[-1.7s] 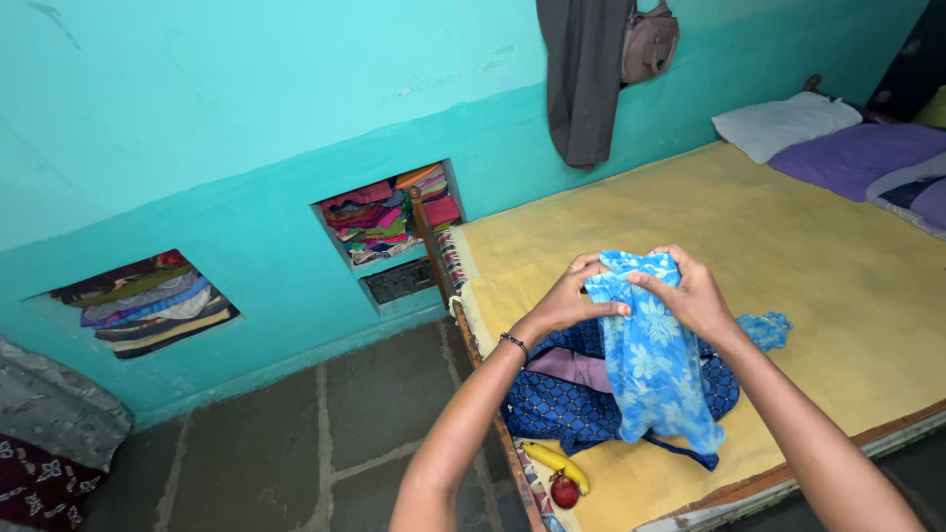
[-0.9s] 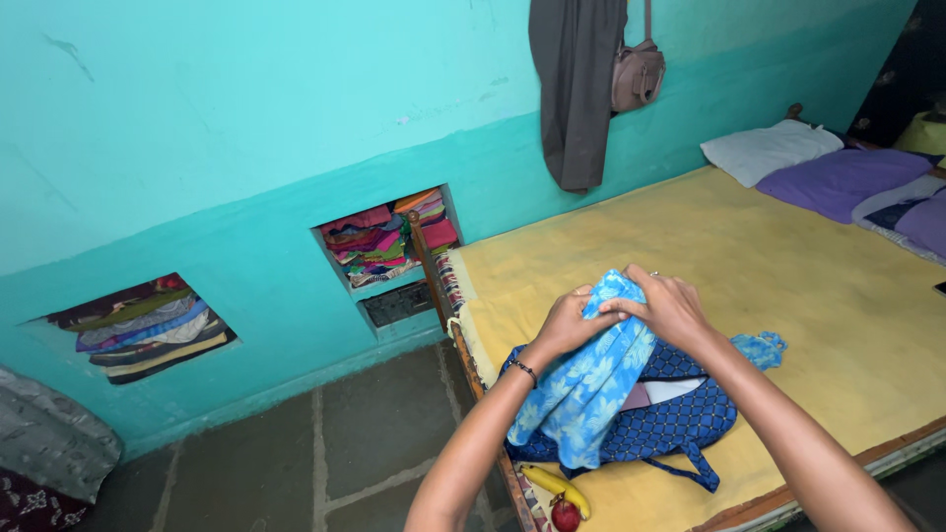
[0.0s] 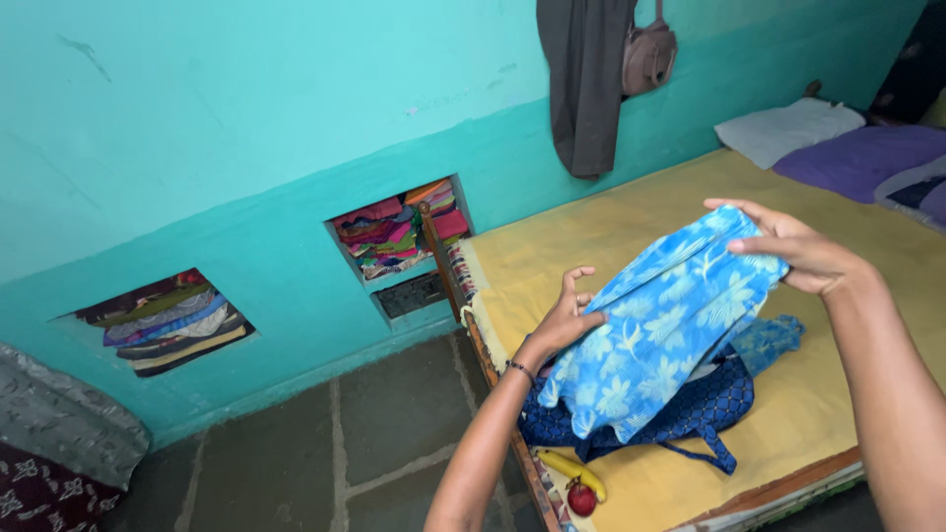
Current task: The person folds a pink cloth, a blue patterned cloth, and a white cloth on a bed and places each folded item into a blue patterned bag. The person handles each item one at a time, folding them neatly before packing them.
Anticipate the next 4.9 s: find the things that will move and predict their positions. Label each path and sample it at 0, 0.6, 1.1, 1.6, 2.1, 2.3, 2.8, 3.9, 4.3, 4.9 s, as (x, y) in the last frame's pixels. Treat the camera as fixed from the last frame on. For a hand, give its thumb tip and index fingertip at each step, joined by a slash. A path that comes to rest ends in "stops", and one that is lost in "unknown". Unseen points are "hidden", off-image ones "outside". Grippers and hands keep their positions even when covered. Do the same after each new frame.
light blue floral cloth: (665, 325) (629, 368) (627, 309) (634, 326) (628, 342) (650, 344) (653, 326) (633, 314) (581, 343) (607, 358)
left hand: (606, 318)/(598, 283) (605, 271)/(619, 282) (583, 265)/(589, 272) (587, 273)/(592, 259) (601, 292)/(607, 272) (610, 310)/(609, 279) (618, 290)/(609, 277) (560, 297)/(581, 294) (605, 340)/(604, 319) (584, 329)/(596, 309)
right hand: (721, 252)/(702, 212) (702, 292)/(652, 292) (670, 287)/(666, 275) (678, 288)/(673, 285) (691, 319)/(693, 312) (702, 312)/(723, 287) (708, 315)/(724, 302) (639, 300)/(632, 289) (585, 339)/(581, 317) (619, 338)/(637, 296)

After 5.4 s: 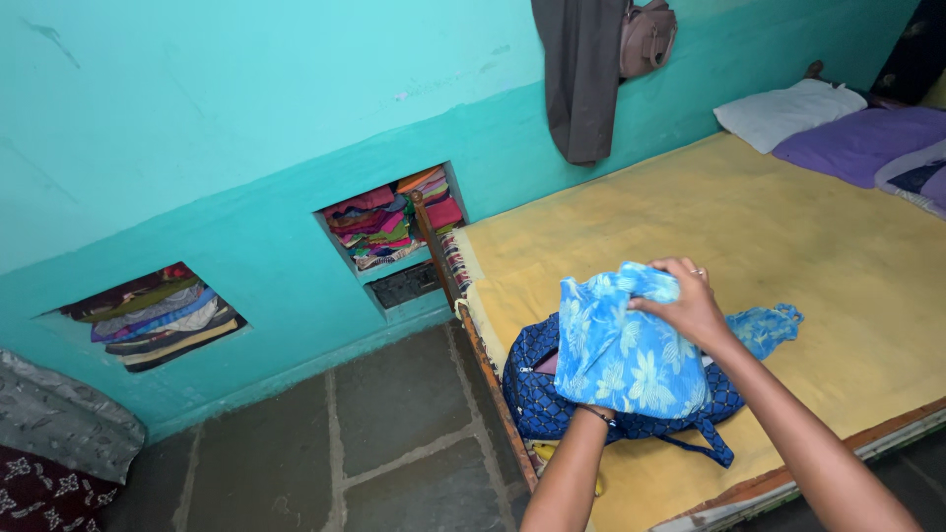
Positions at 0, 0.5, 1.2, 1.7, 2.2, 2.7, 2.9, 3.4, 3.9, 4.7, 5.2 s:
light blue floral cloth: (624, 346) (613, 342) (607, 331) (627, 344) (652, 350) (653, 348) (654, 350) (644, 346) (636, 339) (705, 323) (704, 337)
left hand: (617, 333)/(621, 312) (597, 315)/(623, 289) (601, 319)/(611, 300) (579, 320)/(599, 313) (597, 317)/(597, 301) (591, 305)/(602, 301) (603, 309)/(607, 305) (611, 300)/(597, 293) (623, 312)/(591, 281) (680, 292)/(685, 295) (630, 344)/(617, 327)
right hand: (637, 309)/(655, 272) (600, 317)/(614, 282) (646, 309)/(630, 310) (659, 309)/(642, 314) (682, 316)/(660, 312) (673, 314)/(658, 315) (671, 314)/(654, 317) (664, 308)/(647, 308) (654, 308)/(642, 305) (710, 307)/(696, 292) (709, 324)/(700, 315)

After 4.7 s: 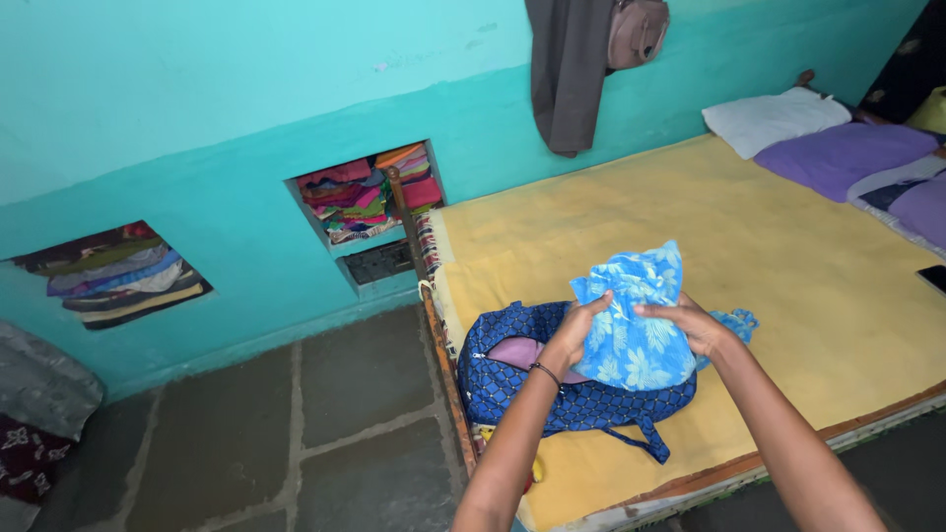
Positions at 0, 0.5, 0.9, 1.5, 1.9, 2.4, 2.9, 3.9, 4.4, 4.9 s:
light blue floral cloth: (633, 325) (641, 339) (613, 330) (538, 376) (537, 352) (525, 362) (519, 358) (526, 363) (515, 357) (520, 356)
dark blue patterned bag: (584, 398) (584, 398) (578, 395) (585, 359) (591, 379) (589, 378) (592, 377) (598, 390) (589, 373) (572, 380)
left hand: (610, 293)/(618, 296) (570, 341)/(562, 323) (513, 371)/(518, 363) (524, 365)/(504, 349) (505, 373)/(500, 339) (504, 376)/(498, 329) (501, 372)/(498, 344) (508, 385)/(504, 380) (505, 385)/(500, 370) (507, 370)/(500, 363)
right hand: (637, 310)/(629, 294) (647, 327)/(640, 317) (613, 331)/(617, 318) (542, 376)/(532, 372) (536, 351)/(529, 348) (521, 358)/(516, 362) (522, 351)/(536, 349) (502, 386)/(500, 362) (511, 379)/(514, 351) (570, 387)/(581, 372)

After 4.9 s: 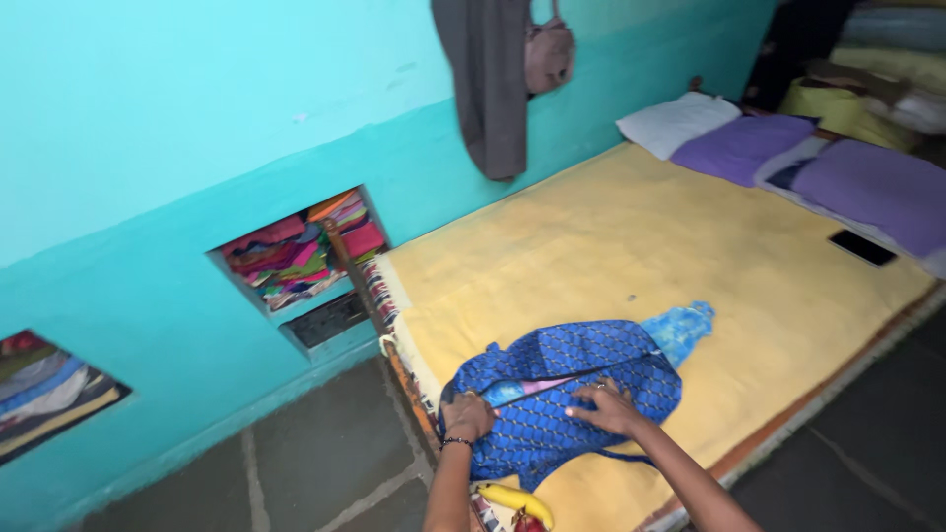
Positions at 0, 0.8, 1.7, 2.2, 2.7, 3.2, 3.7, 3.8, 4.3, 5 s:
light blue floral strappy top: (678, 330) (678, 330) (678, 330) (678, 330) (678, 330) (656, 339) (666, 334) (664, 329) (648, 306) (575, 286)
left hand: (497, 413)/(487, 406) (563, 352)/(554, 348) (604, 350)/(585, 313) (630, 346)/(618, 311) (630, 366)/(623, 339) (598, 376)/(593, 350) (577, 380)/(568, 351) (576, 380)/(566, 350) (591, 367)/(578, 334) (609, 328)/(556, 313)
right hand: (567, 416)/(573, 395) (615, 380)/(617, 349) (630, 357)/(624, 315) (639, 342)/(648, 315) (650, 363)/(653, 335) (655, 365)/(641, 348) (669, 367)/(659, 349) (669, 357)/(660, 332) (685, 300)/(659, 270) (632, 241)/(612, 200)

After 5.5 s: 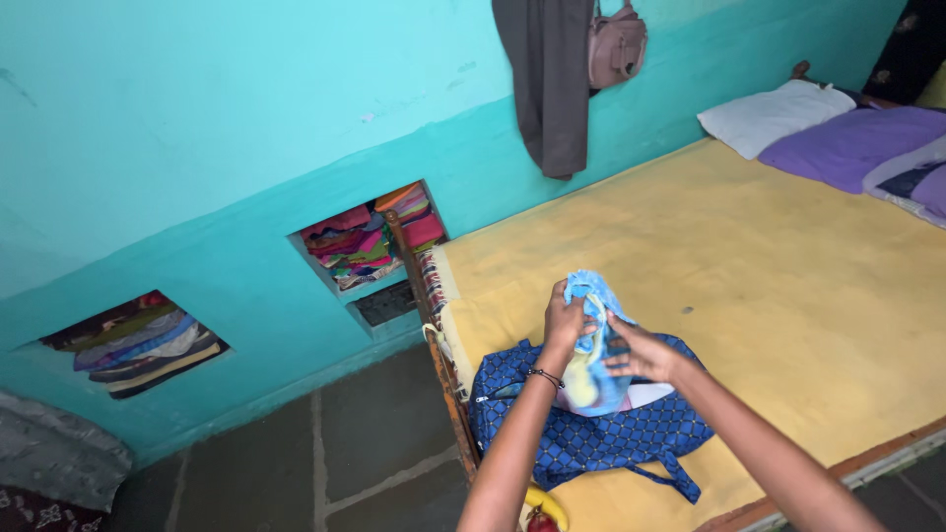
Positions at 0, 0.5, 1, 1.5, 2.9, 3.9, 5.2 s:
light blue floral strappy top: (594, 346) (565, 338) (589, 380) (595, 375) (588, 360) (591, 352) (566, 360)
left hand: (583, 287)/(577, 280) (551, 281)/(547, 270) (548, 299)/(551, 288) (536, 320)/(534, 300) (521, 308)/(520, 293) (543, 294)/(543, 263) (528, 294)/(531, 282)
right hand: (608, 309)/(600, 322) (584, 345)/(580, 300) (625, 286)/(622, 268) (653, 311)/(641, 290) (618, 262)/(609, 241) (640, 250)/(638, 245) (644, 235)/(643, 237)

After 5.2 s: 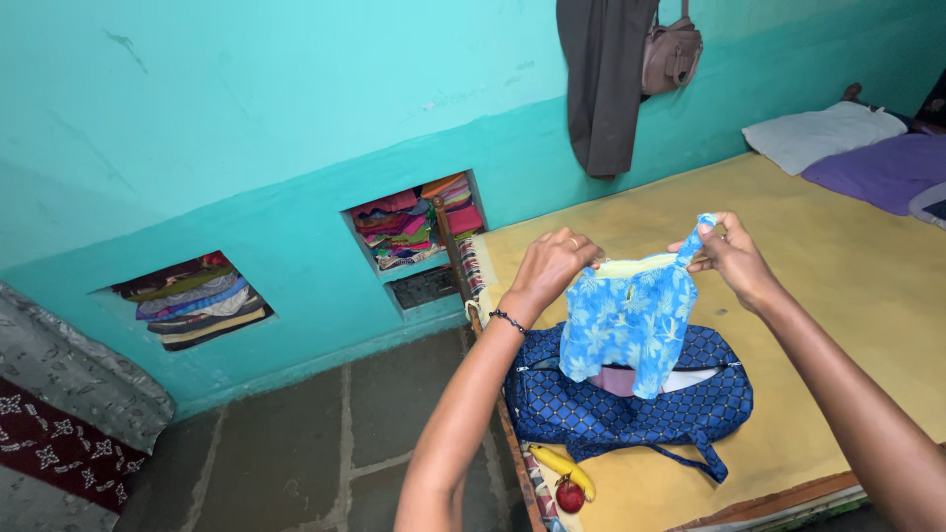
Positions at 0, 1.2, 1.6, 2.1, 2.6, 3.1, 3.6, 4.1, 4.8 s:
light blue floral strappy top: (628, 321) (655, 360) (659, 348) (622, 338) (630, 330) (621, 326) (632, 319) (592, 302) (638, 332)
left hand: (593, 264)/(596, 254) (607, 293)/(622, 291) (620, 301)/(603, 284) (600, 302)/(614, 278) (596, 303)/(605, 260) (578, 305)/(601, 276) (611, 297)/(605, 257) (629, 296)/(599, 232) (638, 279)/(629, 252)
right hand: (703, 225)/(700, 228) (648, 237)/(634, 258) (668, 272)/(664, 256) (669, 279)/(674, 246) (671, 295)/(646, 277) (672, 292)/(643, 258) (657, 283)/(636, 244) (625, 270)/(612, 221) (632, 260)/(614, 230)

